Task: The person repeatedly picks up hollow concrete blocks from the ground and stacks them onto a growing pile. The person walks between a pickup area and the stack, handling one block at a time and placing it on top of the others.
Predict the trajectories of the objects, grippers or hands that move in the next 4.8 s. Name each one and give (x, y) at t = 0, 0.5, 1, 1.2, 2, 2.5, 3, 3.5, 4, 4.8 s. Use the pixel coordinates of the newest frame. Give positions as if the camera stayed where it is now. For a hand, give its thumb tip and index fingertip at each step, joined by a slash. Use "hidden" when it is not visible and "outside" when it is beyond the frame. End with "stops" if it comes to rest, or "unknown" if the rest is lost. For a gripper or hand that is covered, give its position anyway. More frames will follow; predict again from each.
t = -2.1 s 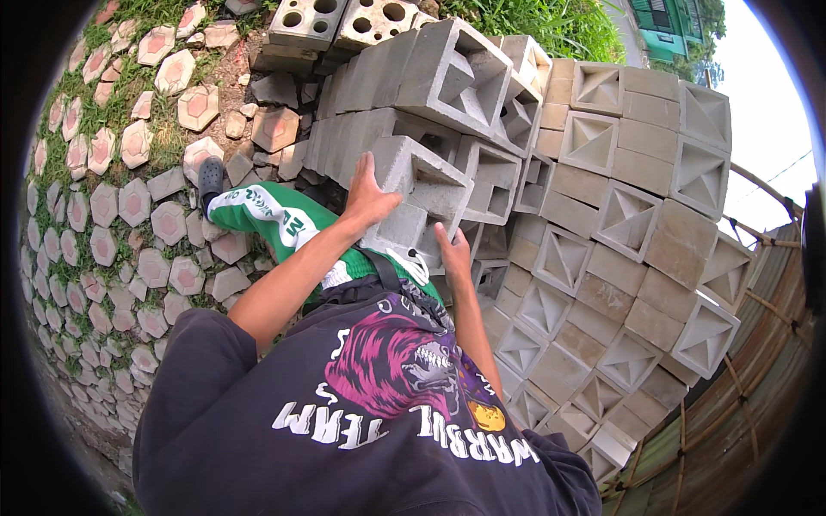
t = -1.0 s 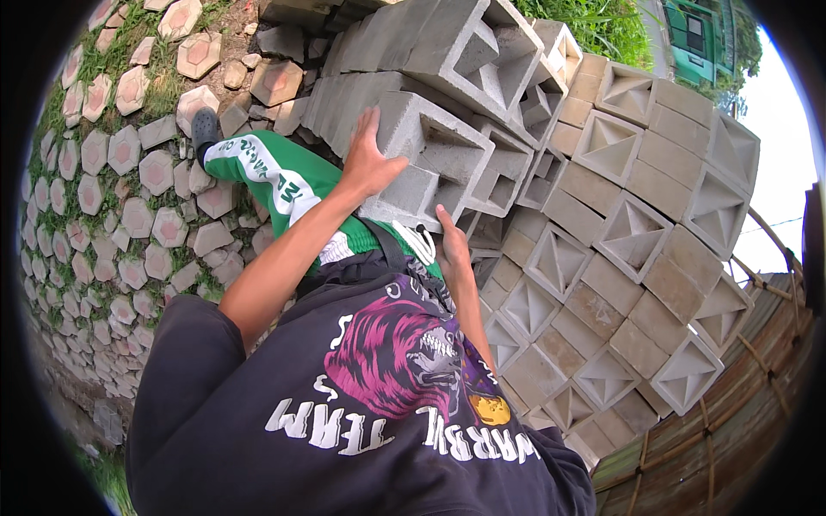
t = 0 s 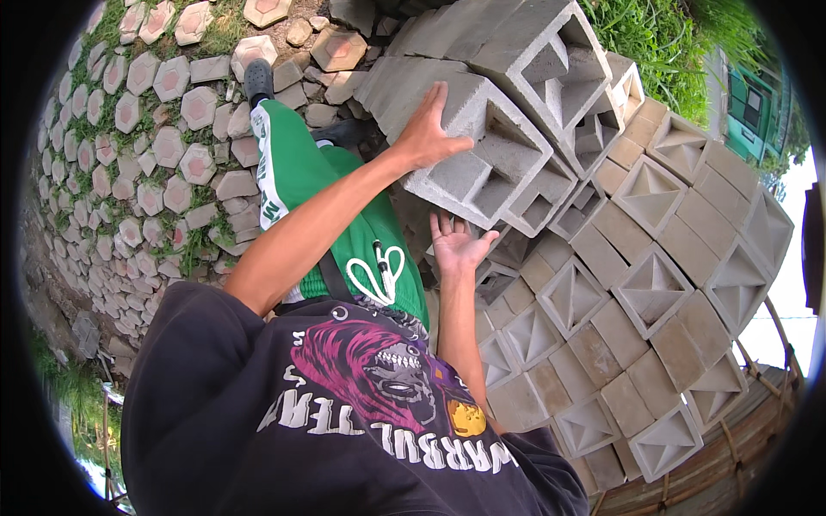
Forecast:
gray hollow concrete block: (476, 152) (514, 125) (507, 93) (508, 98) (393, 173) (357, 144) hidden hidden hidden hidden
left hand: (467, 136)/(437, 88) (394, 110)/(416, 132) (412, 115)/(426, 126) (412, 114)/(419, 127) (449, 76)/(438, 68) (453, 93)/(439, 85) (274, 110)/(279, 109) (83, 162)/(84, 168) (49, 165)/(59, 174) unknown
right hand: (498, 228)/(458, 211) (477, 190)/(462, 160) (483, 181)/(471, 155) (479, 177)/(465, 153) (462, 198)/(490, 185) (469, 198)/(499, 184) (286, 133)/(305, 127) (80, 150)/(88, 138) (45, 167)/(51, 144) unknown

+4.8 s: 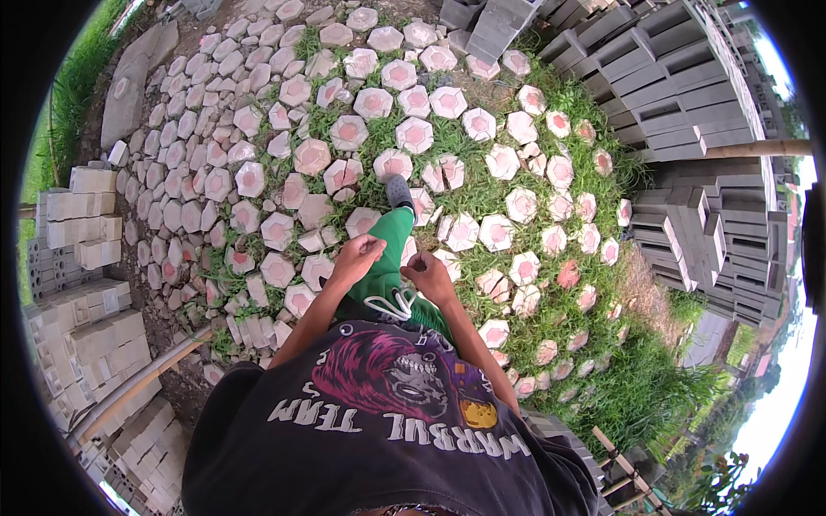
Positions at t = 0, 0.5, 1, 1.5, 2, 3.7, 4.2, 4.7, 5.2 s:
left hand: (384, 241)/(382, 247) (384, 112)/(383, 122) (397, 43)/(389, 49) outside/(381, 8) outside outside outside outside outside
right hand: (403, 269)/(413, 267) (424, 129)/(441, 144) (419, 34)/(425, 39) outside outside outside outside outside outside

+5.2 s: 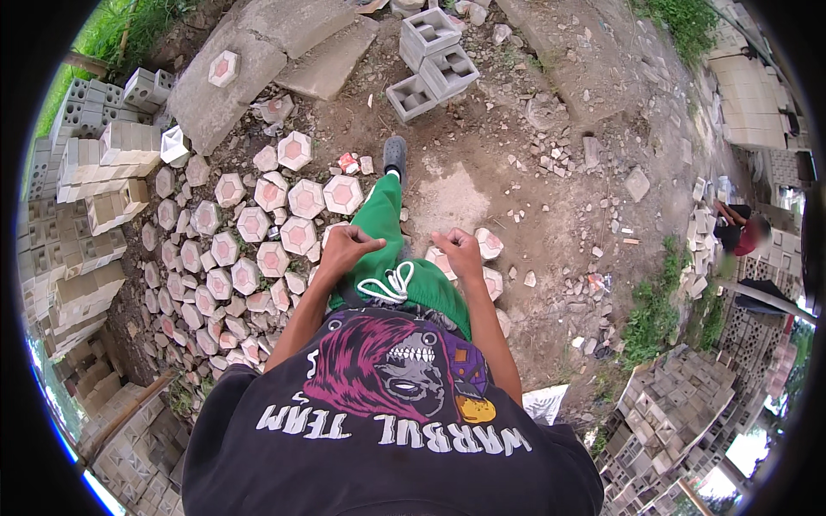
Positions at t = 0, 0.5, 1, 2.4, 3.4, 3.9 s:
gray hollow concrete block: (410, 98) (410, 98) (410, 98) (405, 110) (406, 113) (386, 89)
left hand: (380, 245)/(368, 250) (392, 102)/(382, 108) (359, 104)/(369, 115) (397, 124)/(394, 131) (382, 120)/(394, 120) (337, 105)/(356, 102)
right hand: (435, 234)/(445, 250) (479, 113)/(472, 129) (442, 112)/(443, 119) (425, 99)/(431, 114) (413, 93)/(416, 104) (390, 50)/(385, 70)

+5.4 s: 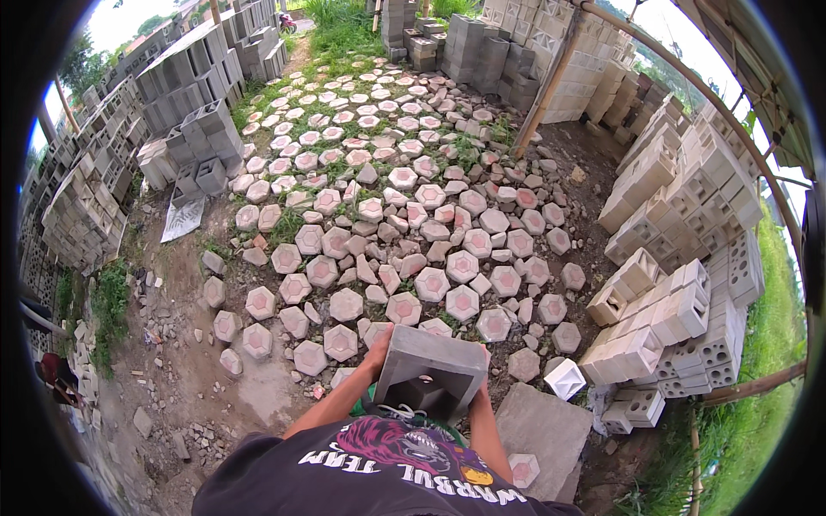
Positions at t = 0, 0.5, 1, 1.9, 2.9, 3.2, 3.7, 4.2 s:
gray hollow concrete block: (431, 374) (459, 269) (459, 214) (466, 131) (426, 80) (430, 71) (449, 64) (462, 54)
left hand: (390, 324)/(406, 336) (425, 220)/(439, 242) (429, 172)/(439, 193) (434, 106)/(444, 122) (396, 67)/(407, 73) (405, 57)/(415, 62) (431, 46)/(439, 54) (452, 36)/(455, 47)

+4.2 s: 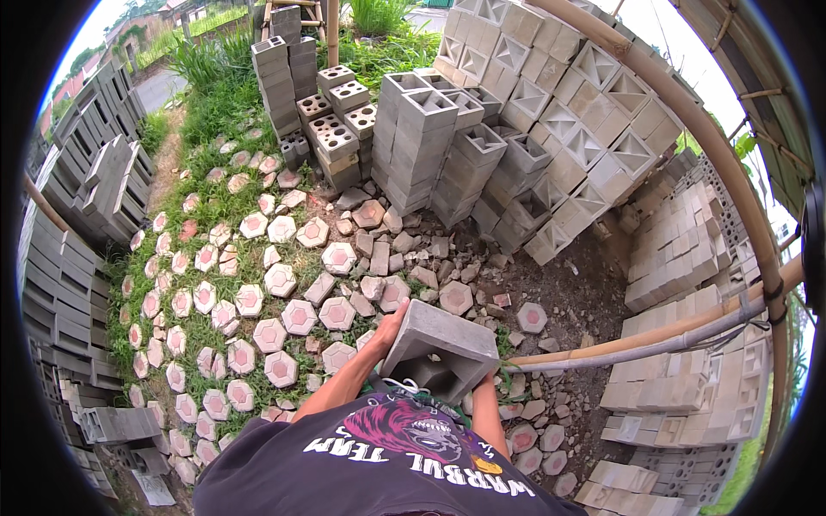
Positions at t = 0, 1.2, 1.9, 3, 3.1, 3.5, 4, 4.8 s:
gray hollow concrete block: (439, 352) (492, 232) (492, 171) (504, 147) (508, 149) (516, 159) (503, 156) (496, 152)
left hand: (405, 299)/(416, 314) (454, 198)/(461, 221) (461, 145)/(470, 164) (475, 156)/(487, 160) (481, 157)/(492, 163) (491, 157)/(490, 168) (492, 150)/(481, 158) (482, 147)/(474, 157)

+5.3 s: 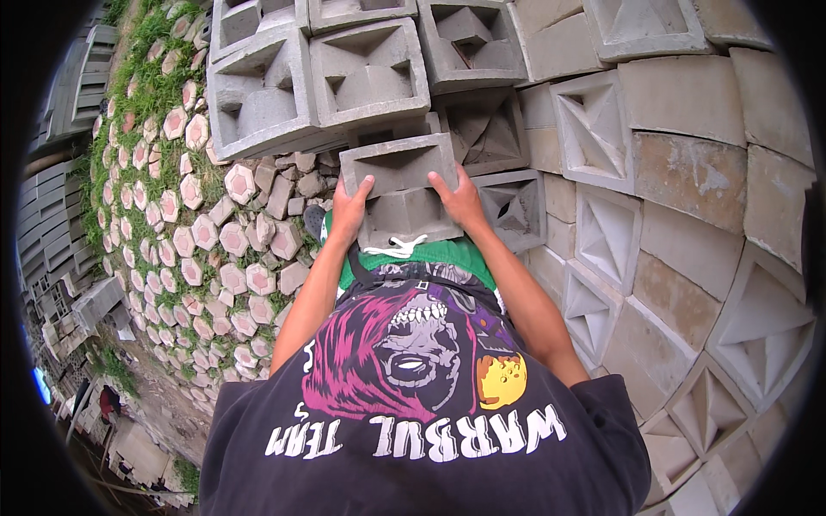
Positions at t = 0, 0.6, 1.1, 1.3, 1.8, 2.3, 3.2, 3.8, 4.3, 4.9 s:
gray hollow concrete block: (401, 191) (400, 172) (399, 168) (397, 163) (402, 161) (454, 148) hidden hidden hidden hidden
left hand: (371, 177)/(361, 167) (367, 160)/(361, 155) (367, 153)/(359, 147) (367, 149)/(359, 142) (361, 228)/(362, 213) (331, 257)/(339, 258) (204, 311)/(216, 313) (167, 342)/(166, 323) (146, 355)/(149, 352) (146, 367)/(153, 369)
right hand: (433, 175)/(450, 157) (432, 157)/(448, 140) (428, 150)/(446, 131) (429, 146)/(444, 129) (443, 161)/(456, 157) (475, 153)/(485, 156) (227, 184)/(240, 189) (163, 205)/(170, 204) (141, 334)/(141, 332) (135, 356)/(136, 347)

